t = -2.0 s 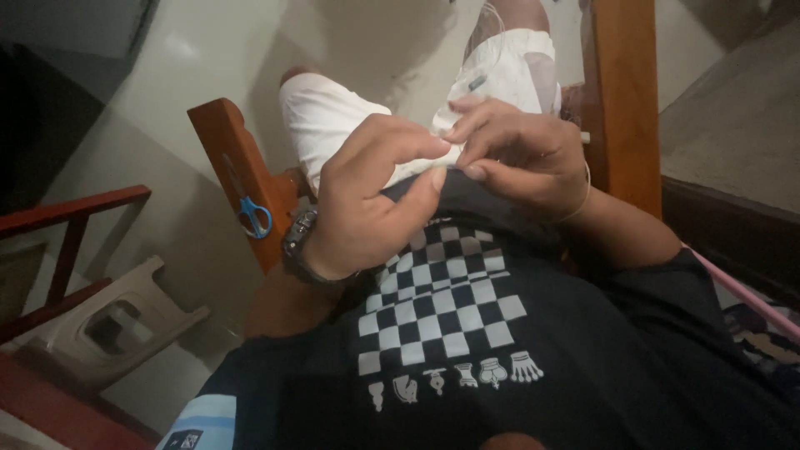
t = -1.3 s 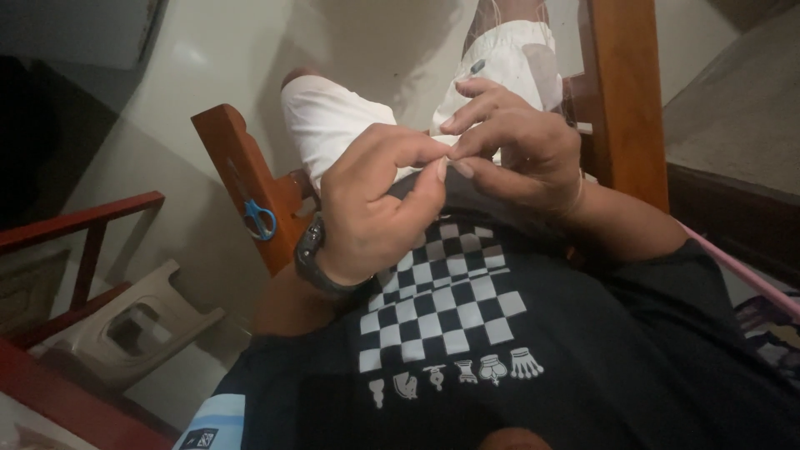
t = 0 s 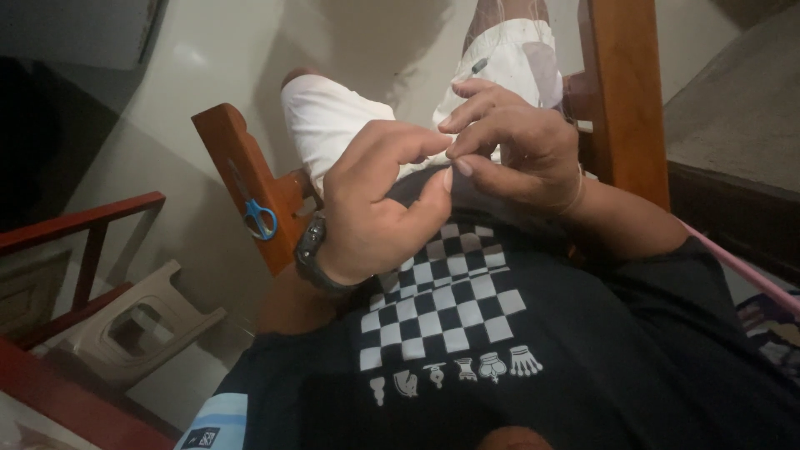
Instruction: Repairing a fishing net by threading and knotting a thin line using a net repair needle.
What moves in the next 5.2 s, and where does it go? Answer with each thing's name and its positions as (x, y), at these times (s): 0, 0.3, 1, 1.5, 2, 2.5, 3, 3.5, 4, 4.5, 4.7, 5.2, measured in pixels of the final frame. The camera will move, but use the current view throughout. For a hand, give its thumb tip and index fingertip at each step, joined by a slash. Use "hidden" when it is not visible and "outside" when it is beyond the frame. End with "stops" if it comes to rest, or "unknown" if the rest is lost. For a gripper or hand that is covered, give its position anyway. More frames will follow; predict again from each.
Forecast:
thin white net line with sinkers: (494, 48) (492, 47) (488, 54) (469, 58) (443, 74) (432, 73) (424, 81) (417, 94) (410, 105) (422, 92) (420, 95) (427, 87)
left hand: (441, 165)/(445, 146) (439, 159)/(442, 152) (420, 152)/(422, 148) (395, 171)/(396, 163) (449, 178)/(453, 162) (440, 183)/(431, 172) (422, 186)/(420, 179) (405, 194)/(404, 186) (399, 185)/(401, 181) (414, 188)/(411, 180) (413, 189)/(411, 179) (307, 184)/(290, 173)
right hand: (456, 162)/(456, 158) (454, 162)/(454, 158) (456, 157)/(452, 151) (476, 148)/(464, 142) (474, 169)/(459, 162) (459, 175)/(446, 166) (462, 197)/(438, 170) (461, 176)/(426, 175) (433, 178)/(404, 171) (430, 180)/(412, 172) (429, 179)/(414, 173) (440, 166)/(434, 163)

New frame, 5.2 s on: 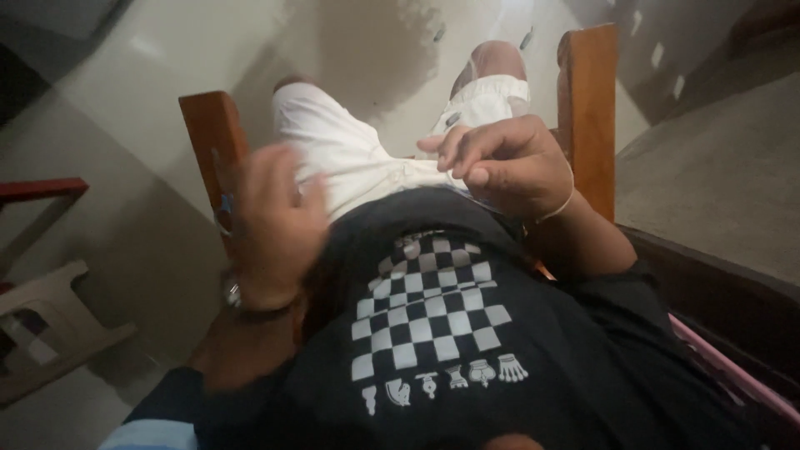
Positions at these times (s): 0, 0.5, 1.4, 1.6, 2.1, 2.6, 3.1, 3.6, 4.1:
blue-handled scissors: (226, 202) (231, 199) (351, 198) (390, 184) (392, 181) (392, 185) stops
left hand: (315, 183)/(302, 169) (245, 223)/(235, 216) (336, 200)/(358, 178) (363, 182)/(378, 165) (366, 181)/(381, 160) (365, 180)/(383, 165) (358, 190)/(372, 168) (357, 189)/(373, 170) (363, 197)/(372, 169)
right hand: (466, 178)/(458, 176) (481, 167)/(465, 167) (502, 163)/(486, 159) (507, 170)/(492, 163) (500, 170)/(490, 162) (497, 174)/(486, 166) (496, 174)/(484, 167) (490, 177)/(482, 167) (486, 179)/(478, 170)

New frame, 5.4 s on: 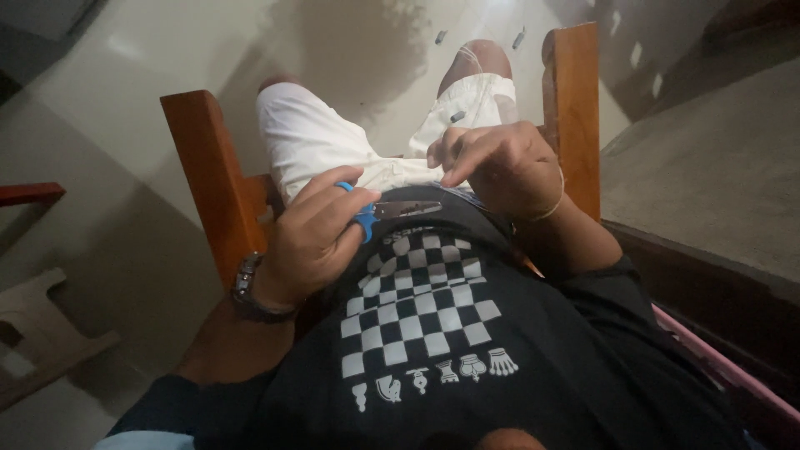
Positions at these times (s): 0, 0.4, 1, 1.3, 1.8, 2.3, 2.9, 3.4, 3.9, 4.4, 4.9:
blue-handled scissors: (378, 210) (375, 210) (368, 203) (376, 202) (397, 192) (399, 193) (240, 172) (220, 185) (222, 185) (228, 191) (228, 191)
thin white net line with sinkers: (468, 106) (465, 108) (468, 104) (469, 102) (473, 99) (475, 99) (463, 101) (465, 198) (464, 202) (459, 173) (463, 181)
left hand: (363, 212)/(379, 195) (358, 209)/(374, 193) (346, 195)/(366, 178) (355, 196)/(373, 174) (373, 199)/(392, 168) (374, 198)/(394, 172) (259, 193)/(231, 164) (230, 202)/(224, 196) (235, 195)/(219, 180) (486, 207)/(454, 190) (479, 196)/(471, 208)
right hand: (507, 151)/(447, 178) (479, 186)/(444, 176) (460, 183)/(457, 176) (459, 180)/(457, 173) (460, 179)/(459, 171) (461, 179)/(460, 170) (510, 147)/(459, 151) (594, 157)/(459, 139) (594, 168)/(456, 144) (627, 160)/(461, 139) (629, 161)/(478, 135)

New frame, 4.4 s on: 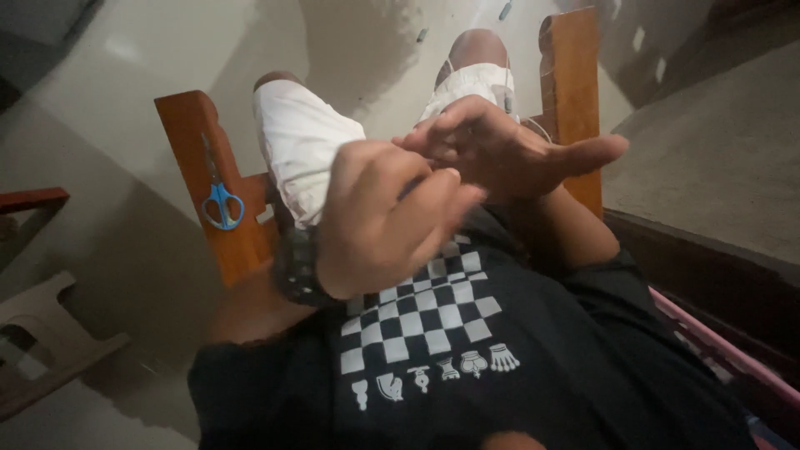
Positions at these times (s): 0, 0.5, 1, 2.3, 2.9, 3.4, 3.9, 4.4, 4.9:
blue net repair needle: (462, 187) (462, 187) (462, 187) (462, 187) (462, 187) (462, 187) (470, 192) (276, 172) (304, 185)
thin white net line with sinkers: (448, 167) (452, 176) (462, 188) (492, 195) (512, 182) (518, 182) (522, 177) (506, 173) (491, 174)
left hand: (477, 202)/(444, 185) (470, 191)/(462, 203) (458, 209)/(448, 218) (437, 201)/(434, 197) (473, 197)/(480, 174) (462, 248)/(472, 244) (414, 234)/(430, 221) (293, 222)/(311, 205) (332, 213)/(348, 205)
right hand: (621, 149)/(445, 133) (624, 149)/(465, 128) (633, 141)/(445, 134) (615, 66)/(441, 88) (634, 56)/(459, 76) (629, 61)/(462, 80) (612, 72)/(453, 72) (599, 76)/(458, 65) (583, 89)/(450, 67)

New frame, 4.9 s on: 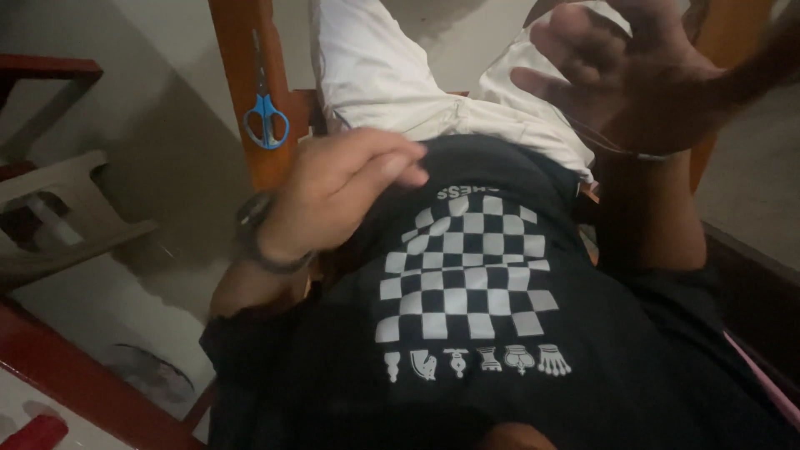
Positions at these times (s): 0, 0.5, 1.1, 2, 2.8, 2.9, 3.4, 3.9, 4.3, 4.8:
blue-handled scissors: (264, 105) (264, 105) (269, 97) (412, 121) (568, 126) (572, 125) (585, 123) (604, 125) (323, 51) (274, 84)
thin white net line with sinkers: (612, 150) (643, 146) (675, 156) (681, 183) (690, 202) (689, 202) (683, 200) (678, 195) (684, 173) (682, 162)
left hand: (404, 155)/(420, 149) (382, 145)/(349, 103) (265, 116)/(256, 117) (370, 120)/(368, 89) (462, 107)/(488, 97) (461, 105)/(491, 96) (464, 106)/(490, 93) (462, 107)/(490, 93) (303, 88)/(262, 47) (262, 102)/(250, 81)
right hand: (798, 61)/outside outside/(633, 5) outside/(637, 16) outside/(632, 59) outside/(642, 69) outside/(636, 69) outside/(622, 67) outside/(616, 70) outside/(647, 1) outside

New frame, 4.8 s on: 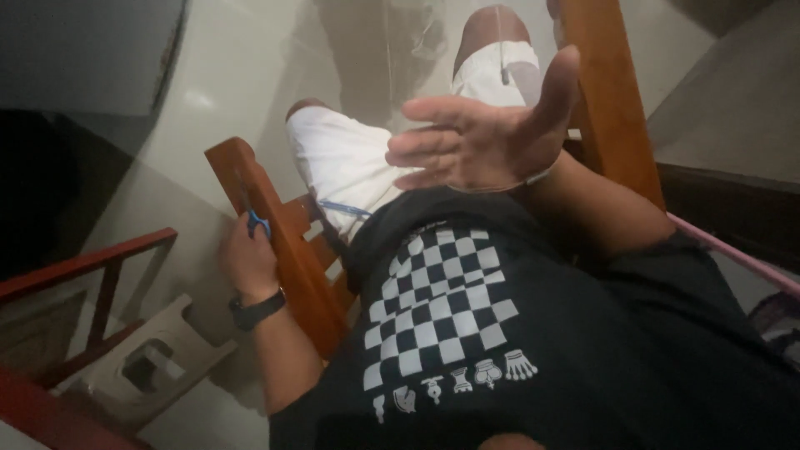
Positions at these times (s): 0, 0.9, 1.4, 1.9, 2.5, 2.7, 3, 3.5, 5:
blue-handled scissors: (252, 217) (234, 216) (234, 216) (234, 216) (234, 216) (234, 216) (234, 216) (234, 216) hidden
blue net repair needle: (344, 209) hidden hidden (365, 141) (355, 199) (354, 194) (352, 180) (332, 156) (98, 39)
thin white net line with sinkers: (500, 189) (560, 115) (538, 133) (408, 144) (424, 193) (424, 193) (417, 184) (400, 158) (450, 55)
left hand: (262, 227)/(250, 215) (354, 216)/(355, 219) (378, 136)/(391, 138) (393, 140)/(404, 150) (399, 184)/(403, 180) (399, 179)/(405, 179) (397, 171)/(400, 176) (373, 154)/(370, 160) (247, 14)/(313, 67)
right hand: (559, 101)/(407, 99) outside/(482, 15) outside/(442, 42) (471, 98)/(426, 91) (512, 181)/(463, 132) (523, 178)/(473, 138) (502, 194)/(445, 174) (483, 186)/(429, 167) (449, 109)/(409, 76)

